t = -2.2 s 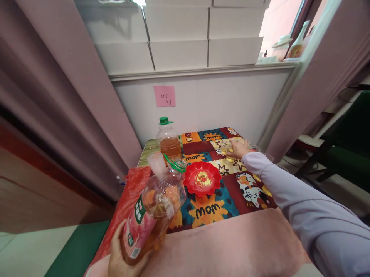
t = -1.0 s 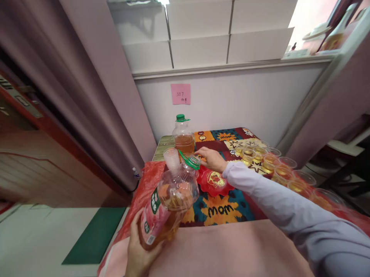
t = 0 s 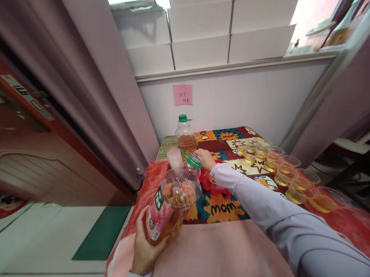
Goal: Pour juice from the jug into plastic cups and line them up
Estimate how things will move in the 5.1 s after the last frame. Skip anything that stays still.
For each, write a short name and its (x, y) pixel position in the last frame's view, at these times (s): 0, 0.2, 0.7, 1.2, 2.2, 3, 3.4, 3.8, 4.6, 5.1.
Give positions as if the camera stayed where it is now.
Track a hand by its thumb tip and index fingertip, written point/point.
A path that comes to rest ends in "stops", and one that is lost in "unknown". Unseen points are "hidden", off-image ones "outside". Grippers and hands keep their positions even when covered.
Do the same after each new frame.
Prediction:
juice jug with pink label: (172, 200) (173, 200) (172, 199) (171, 198) (171, 199) (181, 194) (180, 197) (178, 198) (181, 193) (180, 193)
small clear plastic cup: (194, 159) (194, 159) (209, 155) (216, 172) stops
right hand: (193, 159)/(193, 161) (193, 159)/(192, 160) (212, 159)/(211, 161) (221, 174)/(216, 173) (210, 189)/(208, 171) (200, 200)/(194, 171) (206, 191)/(196, 170) (203, 189)/(195, 174) (207, 184)/(194, 177) (208, 182)/(195, 174)

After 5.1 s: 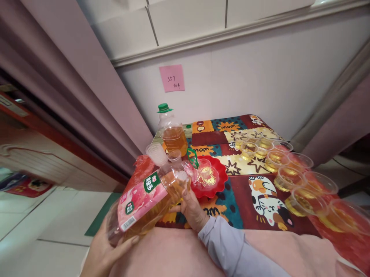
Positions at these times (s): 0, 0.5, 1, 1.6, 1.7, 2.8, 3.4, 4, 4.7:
left hand: (137, 230)/(122, 200) (137, 227)/(122, 197) (138, 226)/(123, 197) (139, 225)/(125, 195) stops
right hand: (182, 189)/(176, 175) (183, 188)/(175, 176) (185, 187)/(175, 176) (186, 186)/(176, 176) stops

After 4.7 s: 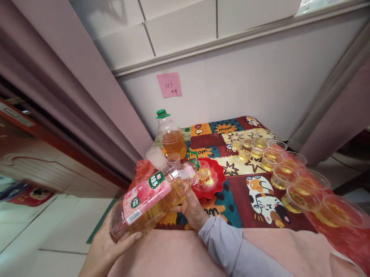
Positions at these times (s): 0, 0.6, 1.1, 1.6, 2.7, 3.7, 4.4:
juice jug with pink label: (154, 197) (154, 197) (154, 197) (154, 197) (147, 206) (147, 203) (149, 202)
small clear plastic cup: (203, 171) (203, 171) (203, 171) (203, 171) (203, 171) (200, 173) (252, 160)
left hand: (141, 225)/(129, 198) (140, 225)/(128, 198) (140, 225)/(128, 197) (141, 226)/(128, 198) (140, 236)/(125, 208) (138, 230)/(123, 207) (141, 230)/(125, 206)
right hand: (186, 186)/(175, 179) (186, 186)/(176, 179) (185, 186)/(176, 179) (185, 186)/(176, 179) (154, 235)/(172, 178) (197, 172)/(198, 161) (247, 161)/(249, 145)

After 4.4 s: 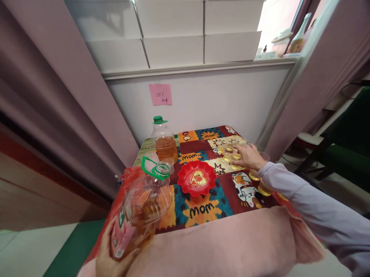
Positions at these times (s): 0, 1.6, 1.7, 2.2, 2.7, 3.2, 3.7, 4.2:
small clear plastic cup: hidden hidden hidden (170, 167) (171, 165) (175, 150) (197, 174) (198, 173)
right hand: (232, 161)/(232, 148) (165, 170)/(161, 168) (166, 170)/(163, 168) (168, 167)/(166, 168) (174, 169)/(173, 167) (180, 154)/(179, 156) (200, 175)/(198, 178) (176, 209)/(179, 186)

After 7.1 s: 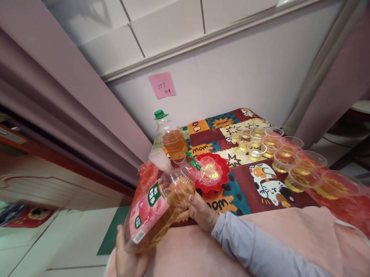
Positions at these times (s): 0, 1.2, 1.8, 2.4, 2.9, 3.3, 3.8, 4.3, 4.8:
juice jug with pink label: (161, 205) (162, 203) (163, 200) stops
right hand: (187, 196)/(177, 181) (192, 189)/(175, 184) (194, 185)/(177, 183) (195, 184)/(177, 183) stops

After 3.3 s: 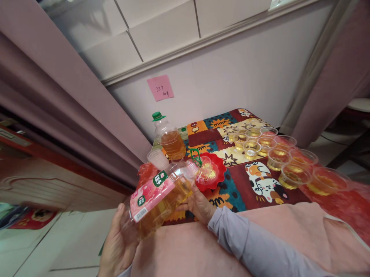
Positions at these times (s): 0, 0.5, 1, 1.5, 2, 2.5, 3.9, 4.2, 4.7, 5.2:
left hand: (130, 201)/(140, 194) (130, 201)/(139, 193) (130, 202)/(140, 195) (129, 202)/(139, 195) (129, 202)/(140, 194) (129, 202)/(139, 195) (129, 201)/(141, 195) (129, 202)/(141, 195) (131, 203)/(141, 195) (132, 213)/(139, 202)
right hand: (192, 180)/(175, 181) (192, 180)/(175, 181) (193, 180)/(176, 182) (193, 180)/(175, 182) (192, 180)/(175, 181) (193, 179)/(175, 180) (192, 178)/(175, 181) (192, 178)/(175, 180) (190, 180)/(176, 180) (173, 202)/(176, 175)

